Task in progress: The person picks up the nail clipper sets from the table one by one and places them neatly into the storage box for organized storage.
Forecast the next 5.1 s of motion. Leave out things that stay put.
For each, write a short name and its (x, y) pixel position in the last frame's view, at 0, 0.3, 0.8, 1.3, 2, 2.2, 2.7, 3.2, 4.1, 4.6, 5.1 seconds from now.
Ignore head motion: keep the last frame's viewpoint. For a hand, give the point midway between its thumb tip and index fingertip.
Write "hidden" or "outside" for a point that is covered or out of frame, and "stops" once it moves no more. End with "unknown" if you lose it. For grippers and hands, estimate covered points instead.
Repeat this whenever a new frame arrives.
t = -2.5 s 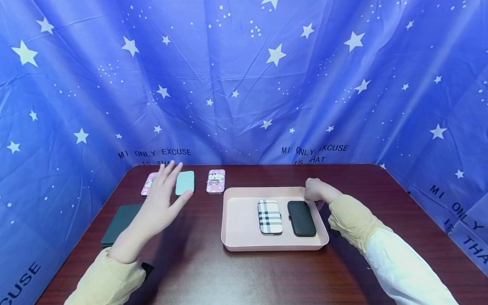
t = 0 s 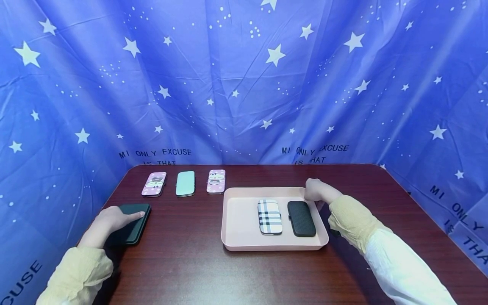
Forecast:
dark green nail clipper case: (127, 225) (128, 224) (129, 223) (127, 222) (128, 222) (129, 221) (132, 212) (136, 204) (155, 192) (166, 188) (184, 192)
left hand: (135, 215) (134, 214) (131, 211) (128, 213) (128, 215) (127, 214) (133, 208) (137, 198) (152, 187) (164, 182) (182, 184)

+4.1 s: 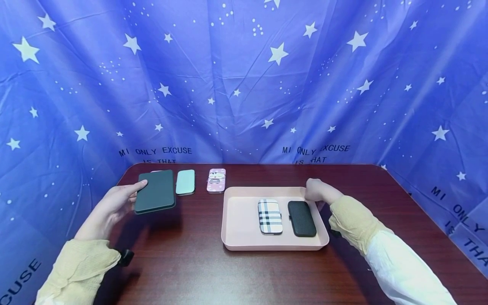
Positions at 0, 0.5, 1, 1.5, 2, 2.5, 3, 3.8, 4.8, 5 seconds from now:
dark green nail clipper case: (156, 191) (167, 189) (187, 192) (207, 196) (223, 199) (234, 205) (238, 208) (244, 211) (249, 213) (248, 215)
left hand: (152, 186) (164, 181) (183, 184) (204, 187) (219, 188) (233, 194) (238, 197) (246, 198) (248, 199) (244, 198)

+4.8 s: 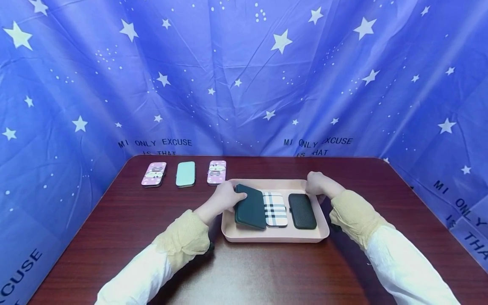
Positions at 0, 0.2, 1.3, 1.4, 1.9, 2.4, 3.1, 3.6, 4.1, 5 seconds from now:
left hand: (249, 192) (245, 191) (255, 196) (255, 195) (254, 193) (255, 193) (253, 191) (264, 166) (254, 153) (233, 156)

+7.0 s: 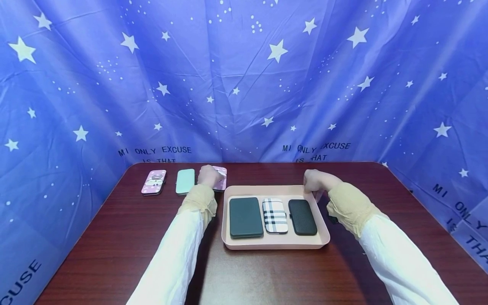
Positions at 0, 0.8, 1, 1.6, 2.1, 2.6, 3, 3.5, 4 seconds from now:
pink cartoon nail clipper case: (218, 179) (217, 178) (217, 178) (215, 175) (212, 171) (211, 170) (211, 169) (212, 166) (225, 165)
left hand: (222, 175) (217, 175) (217, 174) (214, 173) (212, 169) (211, 167) (211, 165) (214, 162) (225, 161)

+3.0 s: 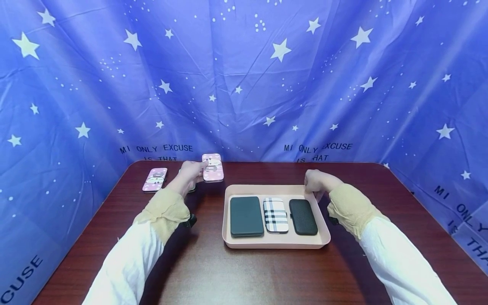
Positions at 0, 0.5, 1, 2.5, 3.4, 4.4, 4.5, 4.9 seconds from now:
pink cartoon nail clipper case: (213, 168) (215, 164) (227, 163) (282, 178) (303, 203) (304, 210) stops
left hand: (213, 164) (215, 161) (227, 160) (283, 172) (305, 198) (305, 204) stops

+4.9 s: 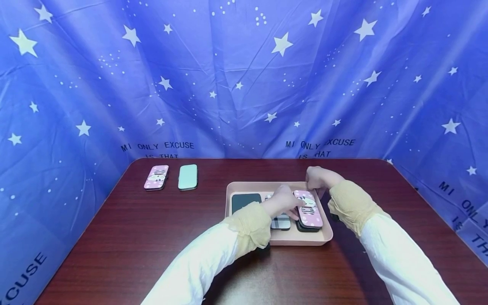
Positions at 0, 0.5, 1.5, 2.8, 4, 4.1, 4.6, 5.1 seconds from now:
left hand: (309, 204) (308, 207) (305, 206) (270, 167) (215, 165) (212, 166) (197, 168) (194, 174)

